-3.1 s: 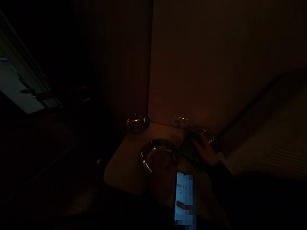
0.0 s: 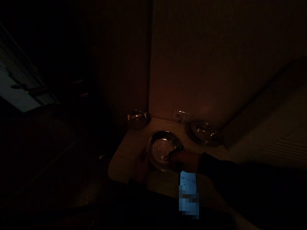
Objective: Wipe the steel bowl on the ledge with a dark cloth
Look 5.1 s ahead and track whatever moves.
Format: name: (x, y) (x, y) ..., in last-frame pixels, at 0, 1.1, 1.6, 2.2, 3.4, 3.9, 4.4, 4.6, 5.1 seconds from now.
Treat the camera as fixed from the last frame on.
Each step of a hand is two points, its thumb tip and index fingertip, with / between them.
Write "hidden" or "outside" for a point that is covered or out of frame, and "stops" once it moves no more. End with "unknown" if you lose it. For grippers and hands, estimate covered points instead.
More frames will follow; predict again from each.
dark cloth: (175, 160) (161, 165) (158, 136) (164, 163) (149, 146) (171, 150) (156, 159) (158, 145) (182, 142)
right hand: (177, 168)/(173, 171) (167, 167)/(160, 166) (156, 144)/(153, 145) (166, 163)/(162, 163) (150, 146)/(146, 140) (171, 155)/(167, 154) (157, 158)/(151, 151) (160, 148)/(155, 145) (181, 139)/(177, 133)

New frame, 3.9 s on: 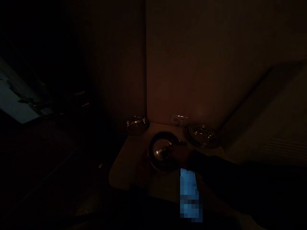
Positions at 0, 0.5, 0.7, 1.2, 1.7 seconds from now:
dark cloth: (170, 154) (156, 164) (157, 150) (180, 146) (175, 147)
wide steel bowl: (165, 151) (164, 156) (164, 155) (160, 154) (145, 143)
left hand: (149, 156)/(148, 150) (148, 156)/(149, 152) (148, 156)/(149, 152) (144, 156)/(143, 150) (123, 152)/(121, 147)
right hand: (170, 159)/(166, 158) (156, 164)/(151, 156) (159, 153)/(154, 150) (178, 143)/(174, 138) (174, 145)/(171, 139)

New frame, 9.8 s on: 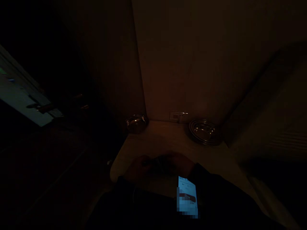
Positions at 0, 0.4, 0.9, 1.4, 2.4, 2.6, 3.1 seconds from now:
dark cloth: (160, 165) (156, 162) (157, 165) (152, 155) (167, 147) (171, 144) (185, 143)
small steel bowl: (137, 123) (137, 123) (137, 123) (137, 123) (137, 125) (137, 123) (148, 131)
left hand: (153, 165)/(154, 161) (143, 173)/(146, 167) (145, 165)/(145, 157) (143, 152)/(146, 150) (131, 128)/(131, 130) (131, 127)/(130, 127) (135, 135)/(135, 133)
right hand: (169, 169)/(166, 166) (168, 154)/(167, 155) (162, 155)/(157, 147) (155, 163)/(149, 159) (165, 140)/(166, 141) (171, 138)/(171, 139) (185, 137)/(185, 133)

